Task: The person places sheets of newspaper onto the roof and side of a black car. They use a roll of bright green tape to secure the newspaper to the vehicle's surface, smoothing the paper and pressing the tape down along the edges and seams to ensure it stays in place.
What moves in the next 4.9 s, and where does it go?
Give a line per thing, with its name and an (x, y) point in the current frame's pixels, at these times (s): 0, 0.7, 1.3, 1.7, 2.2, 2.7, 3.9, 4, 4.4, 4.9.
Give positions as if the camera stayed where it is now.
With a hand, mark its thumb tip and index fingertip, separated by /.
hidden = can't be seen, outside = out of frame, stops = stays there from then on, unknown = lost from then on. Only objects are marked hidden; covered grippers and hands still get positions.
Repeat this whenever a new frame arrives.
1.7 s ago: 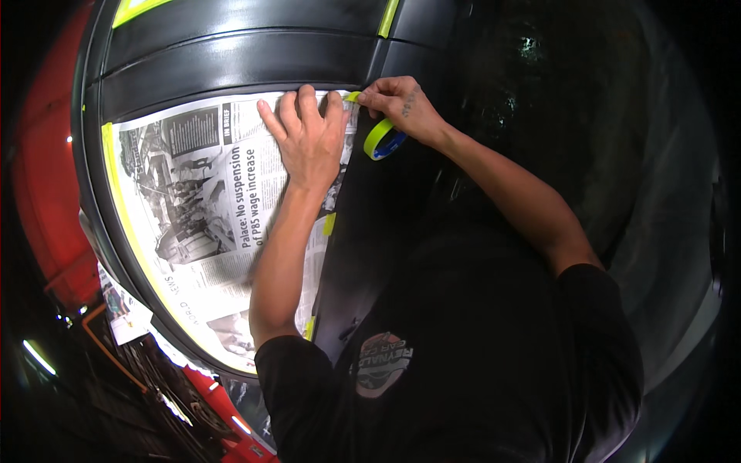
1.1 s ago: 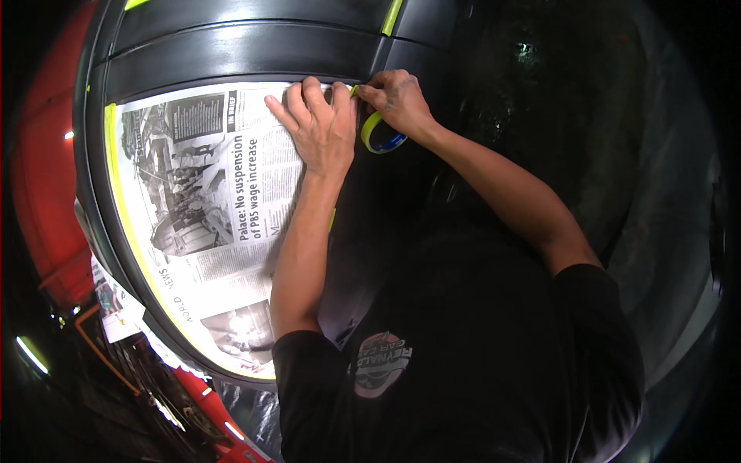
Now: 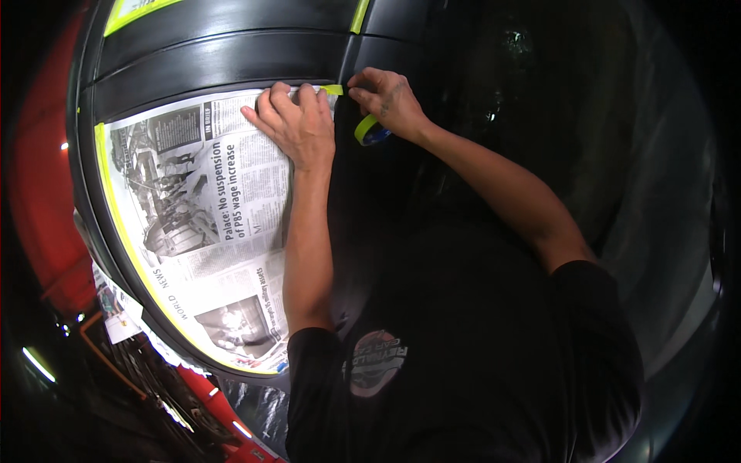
roll of bright green tape: (373, 130) (427, 108) (418, 124) (411, 134) (376, 77) (332, 92) (271, 114) (265, 121) (254, 118) (246, 113)
left hand: (323, 96)/(310, 90) (326, 90)/(317, 91) (352, 132)/(336, 109) (329, 124)/(299, 100) (351, 104)/(336, 79) (380, 118)/(364, 107) (157, 140)/(134, 131) (163, 132)/(139, 123) (203, 125)/(166, 114) (202, 118)/(191, 118)
right hand: (352, 93)/(349, 86) (377, 114)/(339, 84) (380, 122)/(347, 86) (392, 114)/(363, 86) (416, 71)/(361, 51) (391, 76)/(380, 62) (294, 135)/(284, 120) (287, 140)/(279, 125) (264, 141)/(261, 124) (250, 132)/(250, 114)

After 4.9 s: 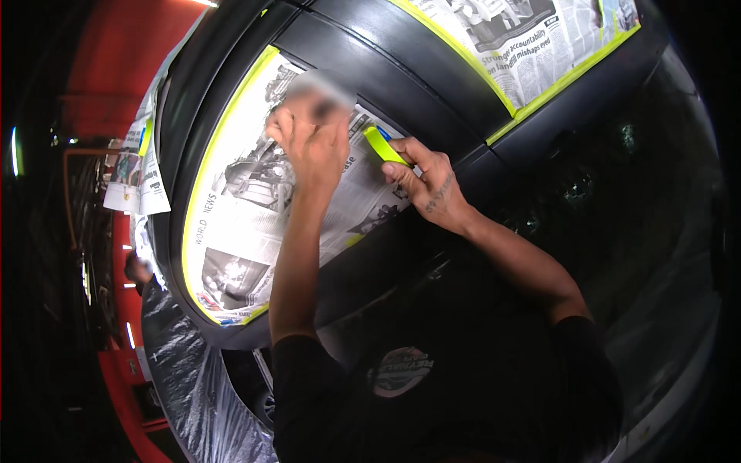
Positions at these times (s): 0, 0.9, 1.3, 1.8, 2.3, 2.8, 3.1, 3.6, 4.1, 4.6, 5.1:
roll of bright green tape: (388, 148) (378, 133) (377, 133) (372, 128) (372, 118) (371, 112) stops
left hand: (349, 116)/(343, 109) (354, 120)/(353, 109) (353, 112)/(354, 111) (326, 95)/(326, 94) (281, 57)/(281, 61) (275, 54)/(276, 54) (274, 55)/(275, 54) (275, 56)/(275, 57) (261, 53)/(257, 50) (276, 85)/(273, 51) (271, 88)/(272, 57)
right hand: (383, 167)/(388, 149) (373, 150)/(375, 133) (373, 151)/(373, 130) (376, 157)/(377, 123) (397, 153)/(369, 116) (402, 154)/(363, 108) (399, 156)/(359, 110) stops

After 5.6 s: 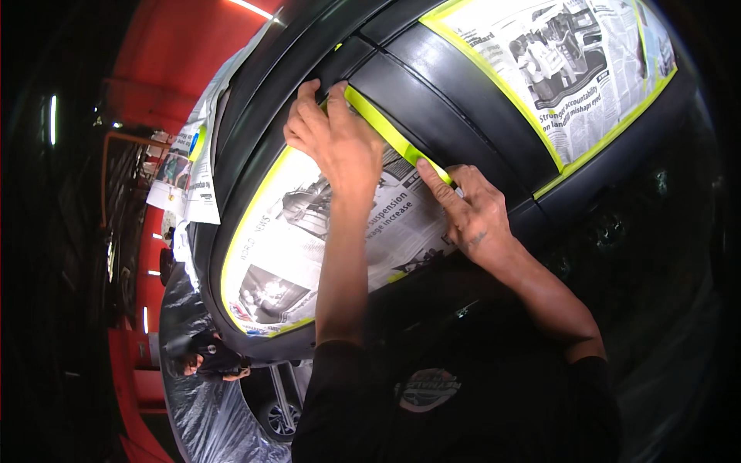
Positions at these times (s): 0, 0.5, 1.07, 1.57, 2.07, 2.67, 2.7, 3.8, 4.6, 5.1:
roll of bright green tape: (430, 166) (425, 166) (443, 178) (443, 174) (446, 176) (450, 178) (452, 178) (479, 216) (485, 215) (495, 232)
left hand: (345, 117)/(340, 85) (352, 118)/(348, 88) (342, 125)/(352, 85) (352, 135)/(366, 99) (366, 140)/(379, 109) (402, 159)/(410, 132) (403, 159)/(409, 133) (408, 167)/(420, 149) (420, 180)/(439, 162) (424, 186)/(443, 170)
right hand: (457, 204)/(420, 165) (446, 208)/(419, 163) (455, 215)/(437, 170) (453, 208)/(435, 165) (453, 202)/(436, 162) (455, 203)/(438, 164) (454, 205)/(438, 166) (476, 235)/(464, 204) (487, 229)/(474, 197) (493, 246)/(486, 215)

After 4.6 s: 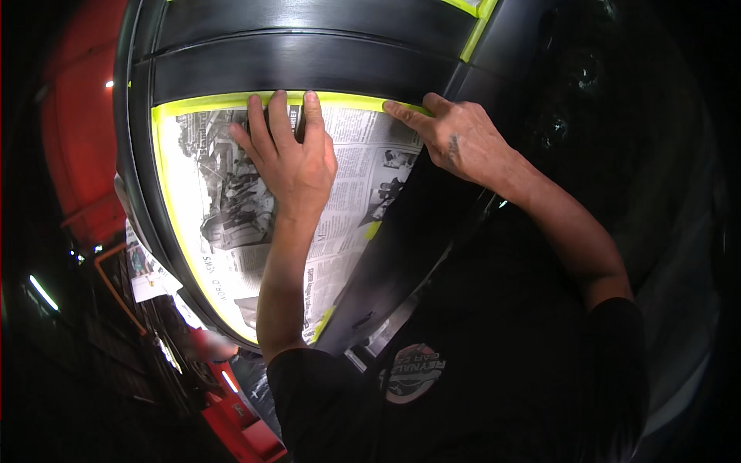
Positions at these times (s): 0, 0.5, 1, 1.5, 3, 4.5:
roll of bright green tape: (417, 113) (444, 126) (436, 118) (460, 132) (454, 122) (466, 131)
left hand: (316, 124)/(315, 94) (326, 127)/(329, 98) (352, 126)/(350, 102) (359, 131)/(370, 102) (402, 134)/(413, 108) (422, 125)/(414, 123)
right hand: (430, 127)/(390, 102) (453, 142)/(418, 113) (443, 132)/(414, 106) (466, 145)/(439, 118) (458, 138)/(444, 109) (468, 149)/(455, 124)

